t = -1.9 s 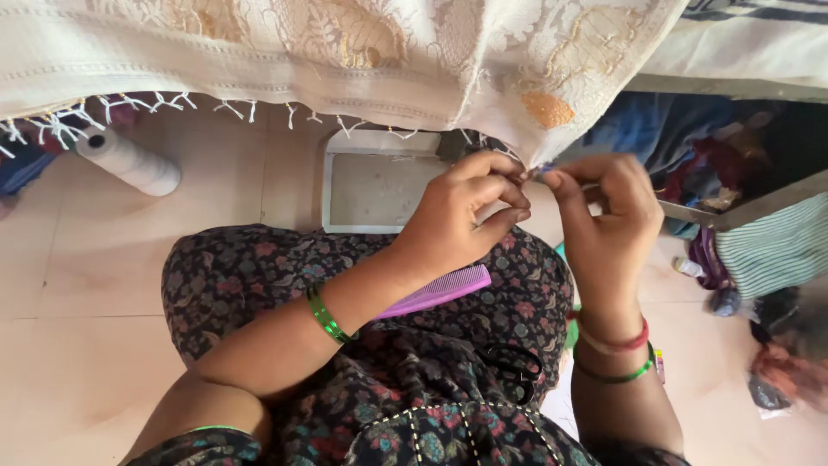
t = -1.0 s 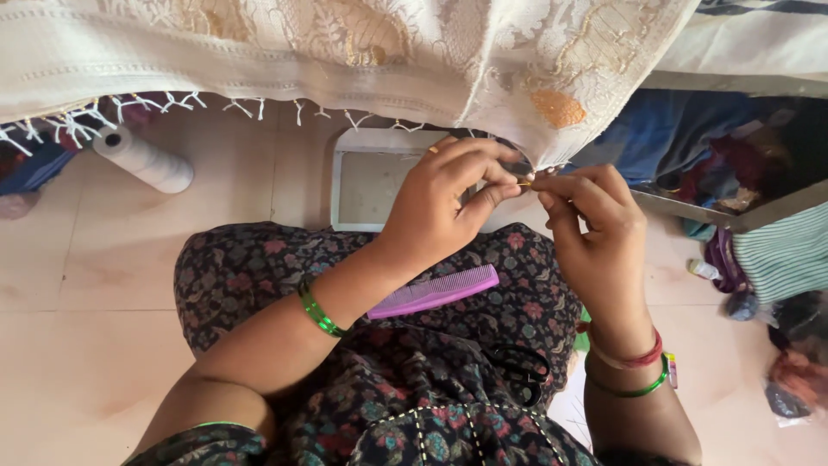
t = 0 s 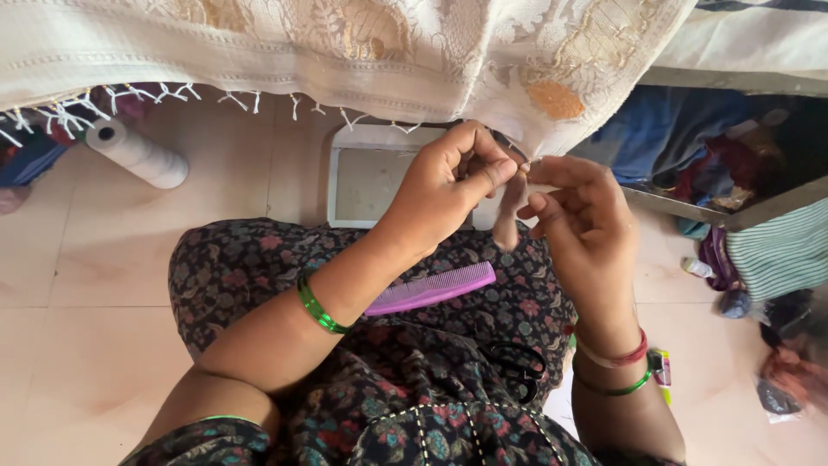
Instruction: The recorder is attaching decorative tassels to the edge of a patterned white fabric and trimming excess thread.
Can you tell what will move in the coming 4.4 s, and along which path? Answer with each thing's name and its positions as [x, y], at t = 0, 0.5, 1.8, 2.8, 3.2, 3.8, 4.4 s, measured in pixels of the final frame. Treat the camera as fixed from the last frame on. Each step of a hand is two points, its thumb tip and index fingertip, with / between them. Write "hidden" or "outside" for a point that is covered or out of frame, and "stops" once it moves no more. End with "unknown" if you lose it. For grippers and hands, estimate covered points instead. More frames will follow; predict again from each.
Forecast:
patterned white fabric with tassels: [386, 54] [380, 54] [377, 59] [375, 52] stops
thin gold thread: [524, 167] [523, 173] [538, 189] [525, 174] hidden hidden [528, 178]
left hand: [507, 165]/[501, 170] [508, 166]/[503, 172] [528, 192]/[532, 185] [514, 179]/[515, 180] [514, 179]/[509, 176] [516, 182]/[501, 182] [514, 184]/[505, 189]
right hand: [537, 198]/[551, 167] [531, 188]/[537, 175] [543, 207]/[549, 204] [533, 175]/[543, 163] [528, 177]/[554, 146] [530, 182]/[528, 166] [530, 179]/[544, 154]

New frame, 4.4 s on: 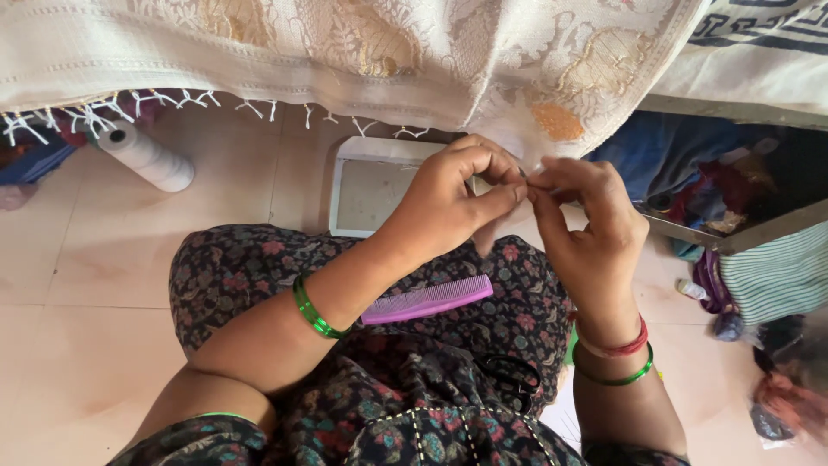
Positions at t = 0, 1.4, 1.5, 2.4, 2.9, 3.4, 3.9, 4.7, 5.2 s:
patterned white fabric with tassels: [391, 61] [401, 69] [400, 69] [408, 72] [406, 74] [404, 74] [400, 75] [393, 73] [398, 83]
thin gold thread: [534, 186] [544, 195] [546, 196] [540, 203] [537, 196] [527, 196] [526, 198] [524, 200] hidden
left hand: [521, 192]/[512, 196] [540, 210]/[533, 200] [537, 209]/[534, 200] [529, 202]/[530, 196] [519, 194]/[511, 190] [510, 196]/[509, 196] [516, 201]/[516, 198] [514, 219]/[507, 216] [550, 199]/[562, 203]
right hand: [537, 187]/[551, 164] [552, 206]/[557, 200] [555, 209]/[559, 204] [541, 213]/[553, 199] [559, 208]/[569, 203] [585, 205]/[593, 185] [540, 207]/[546, 198] [540, 189]/[529, 187] [556, 211]/[531, 222]

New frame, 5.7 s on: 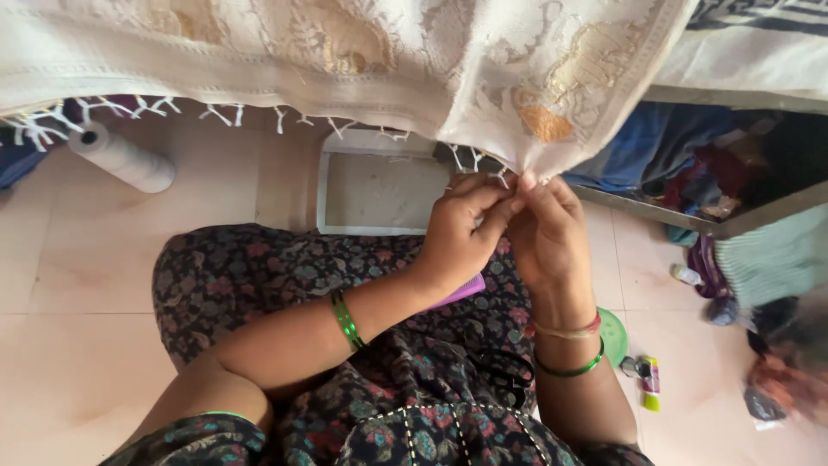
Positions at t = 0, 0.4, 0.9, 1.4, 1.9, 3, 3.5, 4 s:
patterned white fabric with tassels: [373, 62] [369, 69] [365, 70] [354, 66] [365, 62] [375, 69] [365, 69] [364, 73]
left hand: [516, 201]/[520, 190] [534, 191]/[535, 181] [519, 203]/[524, 201] [524, 192]/[533, 194] [520, 205]/[521, 198] [496, 202]/[489, 212] [521, 182]/[529, 197] [517, 191]/[502, 196]
right hand: [536, 178]/[522, 192] [544, 202]/[520, 203] [542, 172]/[521, 174] [531, 204]/[510, 210] [536, 169]/[526, 179] [553, 196]/[530, 214] [553, 197]/[528, 217] [547, 202]/[533, 215]

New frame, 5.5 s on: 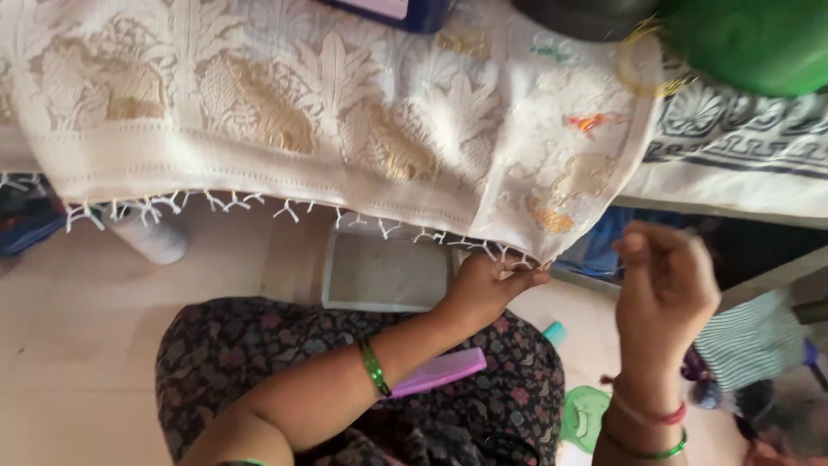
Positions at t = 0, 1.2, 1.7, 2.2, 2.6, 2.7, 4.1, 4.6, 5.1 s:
patterned white fabric with tassels: [362, 119] [361, 137] [371, 134] [396, 158] [404, 160] [405, 161] [411, 165] [409, 166] [405, 162]
thin gold thread: [642, 62] [682, 66] [519, 301] [515, 289] [492, 303] [495, 305] [486, 301] [485, 294] [481, 292]
left hand: [542, 278]/[538, 283] [538, 276]/[540, 276] [538, 272]/[545, 277] [507, 239]/[523, 251] [513, 239]/[530, 254] [515, 240]/[531, 256] [507, 237]/[525, 251] stops
right hand: [633, 235]/[636, 233] [732, 81]/[741, 59] [542, 322]/[542, 314] [647, 334]/[640, 331] [637, 316]/[632, 321] [625, 306]/[621, 308] [524, 309]/[528, 299] [667, 369]/[659, 361] unknown

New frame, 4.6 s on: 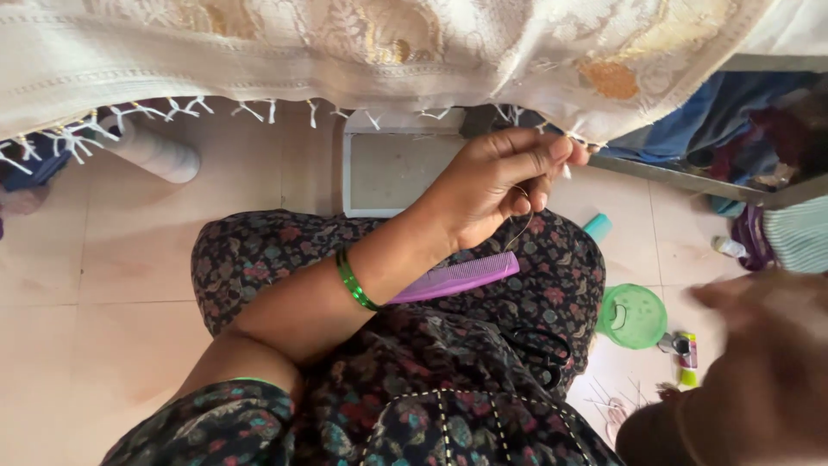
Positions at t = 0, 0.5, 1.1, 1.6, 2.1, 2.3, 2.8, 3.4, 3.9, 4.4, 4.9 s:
patterned white fabric with tassels: [419, 52] [413, 46] [417, 51] [421, 47] [391, 31] [373, 35] [384, 31] [382, 13] [358, 12] [385, 21] [368, 19]
thin gold thread: [525, 217] [521, 215] [525, 228] [531, 223] [524, 161] [524, 150] [550, 126] [541, 159] [550, 160] [559, 161] hidden
left hand: [558, 146]/[579, 157] [555, 139]/[574, 157] [556, 140]/[577, 152] [566, 159]/[574, 166] [538, 175]/[548, 173] [522, 161]/[535, 151] [532, 155]/[533, 156] [533, 157]/[535, 154] [513, 163]/[514, 157] [534, 168]/[540, 162] [516, 169]/[519, 152]

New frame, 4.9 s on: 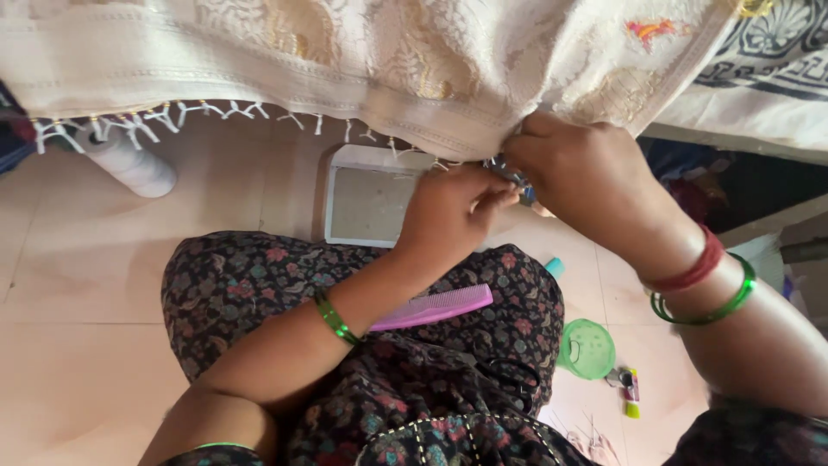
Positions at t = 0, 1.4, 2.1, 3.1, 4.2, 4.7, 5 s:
patterned white fabric with tassels: [395, 70] [409, 66] [415, 58] [406, 64] [415, 70] stops
thin gold thread: hidden [531, 193] [552, 208] [540, 193] stops
left hand: [507, 204]/[510, 190] [522, 197]/[514, 195] [537, 214]/[540, 206] [528, 195]/[523, 195] [530, 200]/[528, 205] [528, 198]/[521, 198] [533, 206]/[528, 201]
right hand: [531, 169]/[516, 164] [545, 199]/[543, 197] [569, 220]/[566, 216] [557, 192]/[563, 180] [550, 199]/[562, 183] [543, 194]/[544, 184] [549, 199]/[553, 188]

